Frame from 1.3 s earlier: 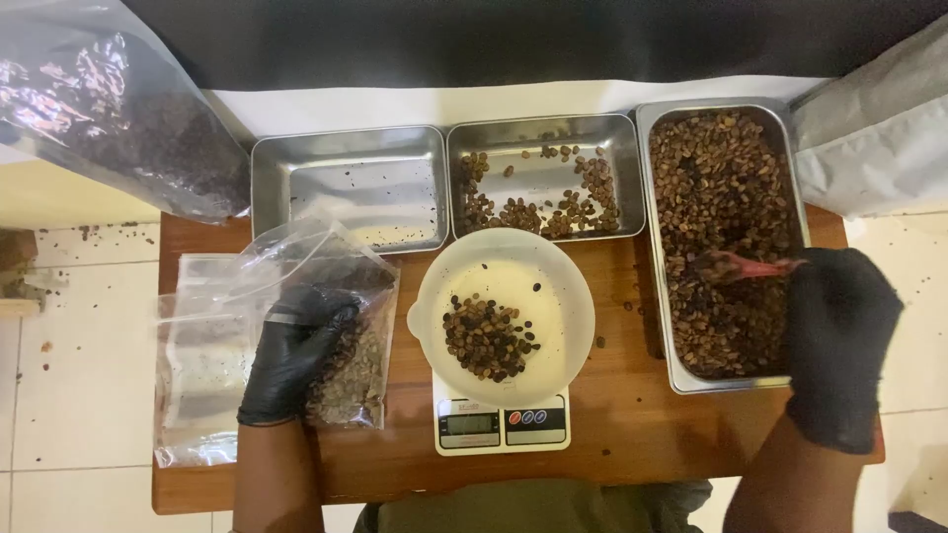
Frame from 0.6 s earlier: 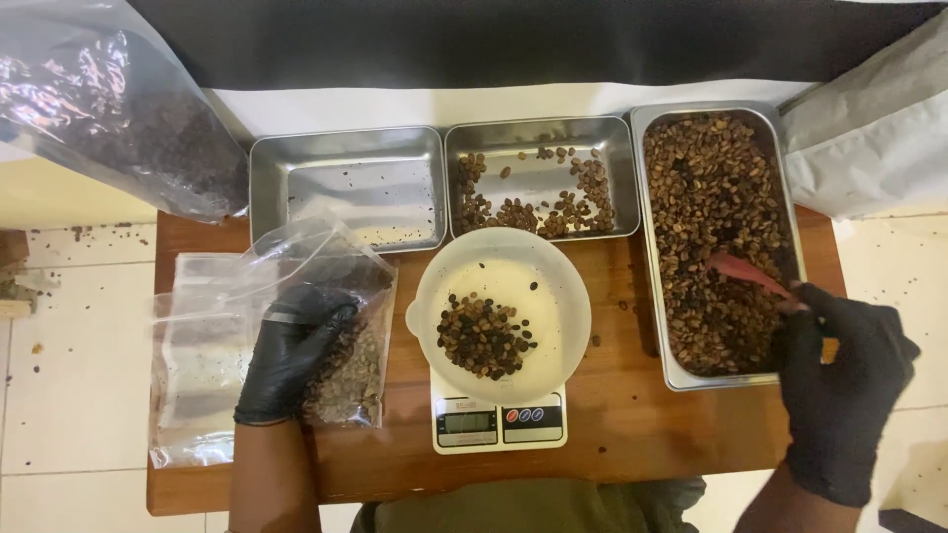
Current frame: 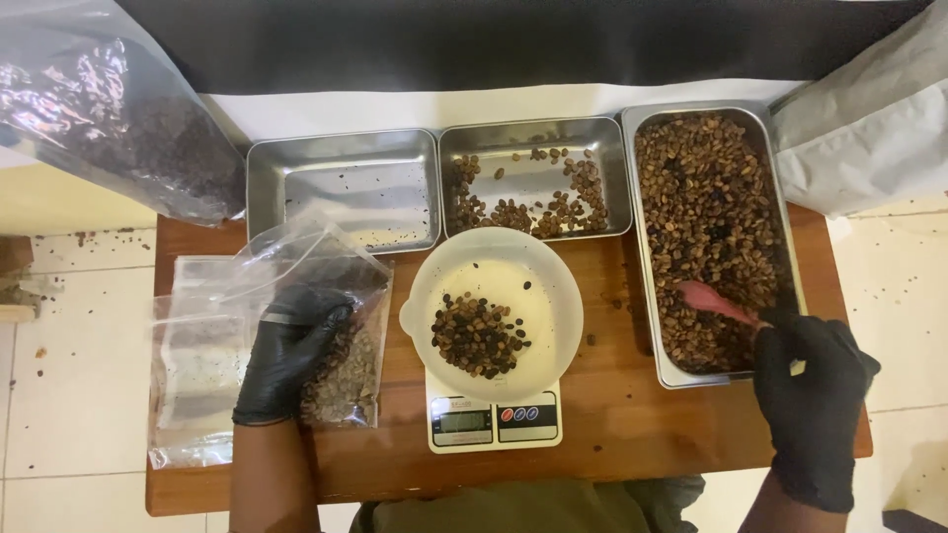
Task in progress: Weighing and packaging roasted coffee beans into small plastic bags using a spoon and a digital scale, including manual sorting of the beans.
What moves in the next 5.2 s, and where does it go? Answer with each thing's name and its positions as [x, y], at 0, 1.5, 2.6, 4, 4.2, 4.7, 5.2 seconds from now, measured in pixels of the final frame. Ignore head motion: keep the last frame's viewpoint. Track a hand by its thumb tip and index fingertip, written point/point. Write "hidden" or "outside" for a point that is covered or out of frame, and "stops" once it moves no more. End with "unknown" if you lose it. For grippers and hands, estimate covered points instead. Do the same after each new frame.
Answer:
red plastic spoon: [718, 303] [732, 289] [747, 270] [657, 261] [755, 204] [738, 249] [722, 290]
left hand: [349, 309]/[342, 260] [347, 314]/[344, 282] [349, 319]/[338, 264] [353, 316]/[342, 263] [350, 312]/[347, 266] [352, 310]/[352, 269] [353, 312]/[334, 254]
right hand: [774, 334]/[769, 332] [793, 315]/[787, 307] [790, 277]/[783, 269] [724, 275]/[694, 277] [800, 227]/[797, 215] [742, 238]/[728, 224] [782, 316]/[763, 324]

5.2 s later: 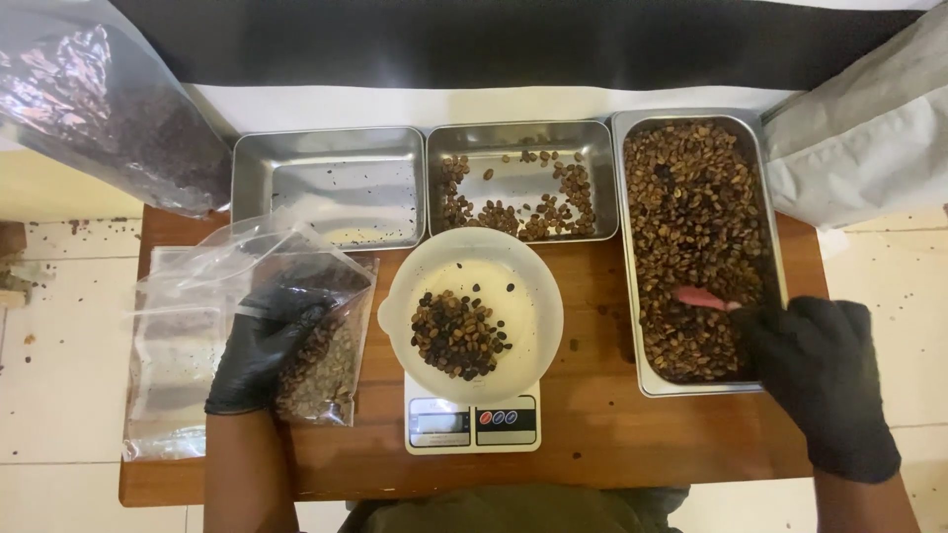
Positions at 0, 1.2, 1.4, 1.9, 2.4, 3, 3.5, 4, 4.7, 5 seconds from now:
red plastic spoon: [708, 301] [717, 241] [712, 276] [769, 287] [744, 337] [744, 339] [733, 355] [705, 323] [726, 316] [736, 306]
left hand: [329, 308]/[313, 249] [327, 310]/[314, 260] [324, 309]/[311, 258] [320, 306]/[313, 264] [321, 309]/[307, 256] [319, 310]/[302, 254] [319, 312]/[308, 257] [324, 310]/[324, 267] stops
right hand: [767, 329]/[747, 336] [727, 247]/[729, 265] [732, 342]/[729, 293] [827, 301]/[813, 302] [795, 359]/[783, 348] [796, 368]/[783, 358] [783, 387]/[767, 366] [737, 352]/[722, 332] [759, 331]/[748, 314] [781, 331]/[767, 302]

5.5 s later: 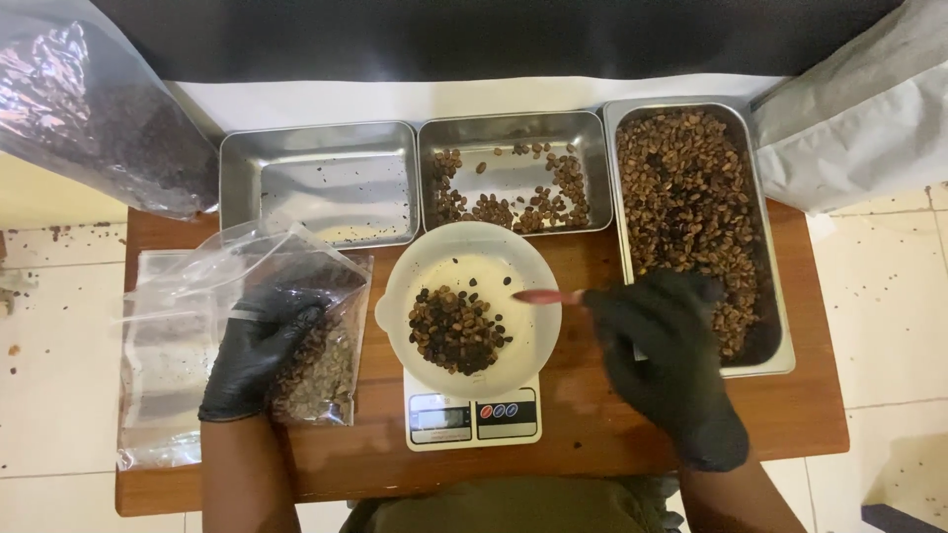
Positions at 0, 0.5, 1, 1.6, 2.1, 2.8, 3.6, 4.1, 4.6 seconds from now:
red plastic spoon: [551, 298] [618, 296] [498, 305] [468, 296] [465, 295] [457, 313] [445, 334] [456, 343] [482, 336]
small clear zip bag of dark beans: [281, 274] [284, 275] [269, 258] [281, 229] [332, 252] stops
left hand: [333, 300]/[344, 286] [329, 303]/[336, 289] [309, 304]/[270, 239] [241, 216]/[252, 188] [271, 225]/[284, 194] [268, 247]/[290, 212] [280, 249]/[285, 214] [270, 247]/[302, 215] [270, 245]/[307, 227]
right hand: [603, 324]/[579, 306] [655, 318]/[661, 301] [552, 299]/[540, 291] [511, 276]/[502, 274] [501, 286]/[495, 282] [503, 300]/[489, 291] [485, 322]/[469, 311] [493, 329]/[480, 315] [523, 312]/[507, 308]

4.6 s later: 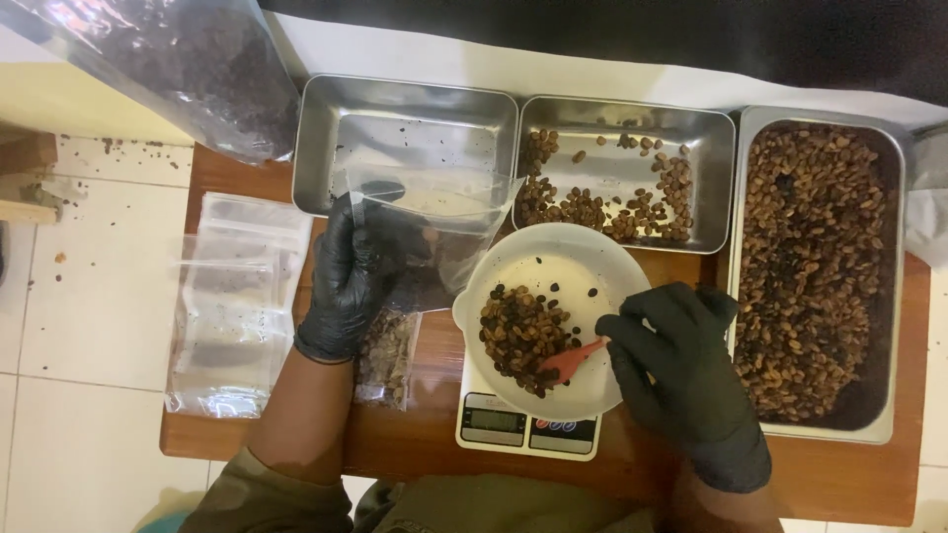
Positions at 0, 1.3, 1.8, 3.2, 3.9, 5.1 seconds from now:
red plastic spoon: [570, 358] [618, 286] [613, 281] [601, 256] [608, 257] [601, 260]
small clear zip bag of dark beans: [424, 240] [401, 262] [376, 269] [354, 292] [388, 293] [333, 276]
left hand: [368, 229]/[402, 209] [335, 237]/[334, 202] [384, 287]/[292, 170] [278, 177]/[273, 139] [379, 219]/[310, 151] [389, 271]/[257, 207]
right hand: [622, 342]/[604, 333] [702, 273]/[688, 279] [687, 270]/[672, 275] [675, 237]/[659, 243] [679, 238]/[666, 242] [667, 248]/[654, 248]

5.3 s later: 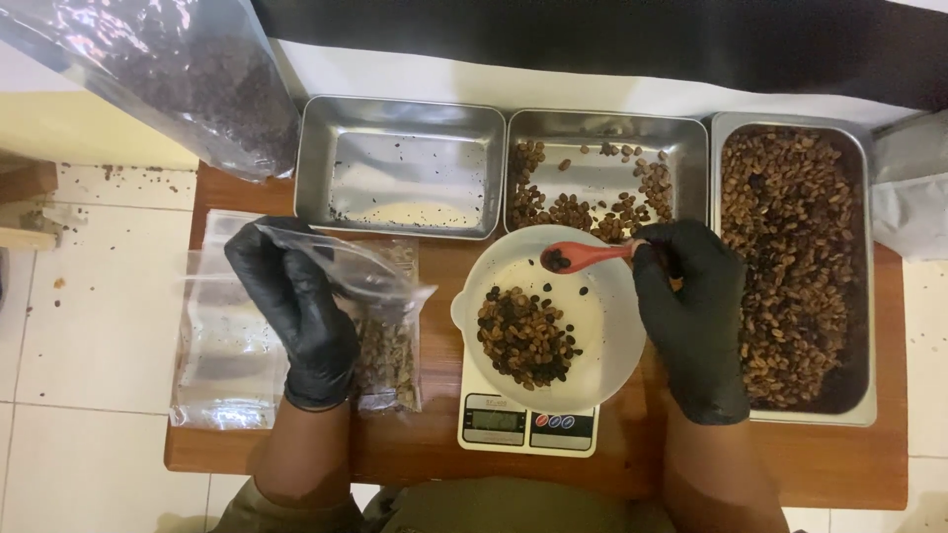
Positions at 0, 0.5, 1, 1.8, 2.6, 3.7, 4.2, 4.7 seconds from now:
red plastic spoon: [585, 256] [538, 193] [563, 246] [595, 321] stops
small clear zip bag of dark beans: [351, 272] [357, 243] [354, 246] [333, 416] [593, 532] outside outside outside
left hand: [317, 249]/[259, 220] [282, 225]/[271, 228] [283, 242]/[281, 240] outside/[209, 504] outside/[560, 518] outside outside outside
right hand: [649, 238]/[636, 237] [575, 186]/[579, 181] [623, 247]/[622, 245] [683, 375]/[676, 358] [640, 527]/[627, 513] outside/[613, 511] outside/[611, 504] outside/[606, 528]

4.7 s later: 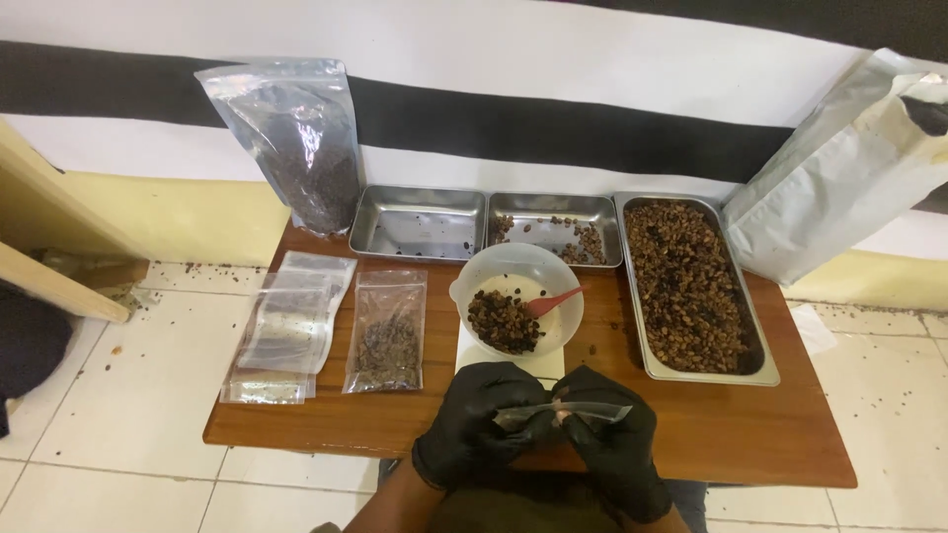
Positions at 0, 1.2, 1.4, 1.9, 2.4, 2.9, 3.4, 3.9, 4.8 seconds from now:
small clear zip bag of dark beans: [554, 419] [556, 423] [557, 424] [540, 442] [542, 405] [385, 304] [387, 330] stops
left hand: [552, 407]/[546, 405] [531, 401]/[528, 402] [531, 395]/[531, 394] [534, 443]/[532, 420] [510, 444]/[504, 393] [384, 366]/[336, 318] [391, 378]/[362, 343] [424, 387]/[397, 342] [423, 384]/[393, 336]
right hand: [561, 410]/[559, 400] [585, 408]/[560, 398] [596, 404]/[572, 396] [577, 428]/[558, 412] [607, 377]/[575, 389] [629, 356]/[613, 327] [647, 365]/[631, 347] [602, 395]/[586, 386] [594, 394]/[577, 387]

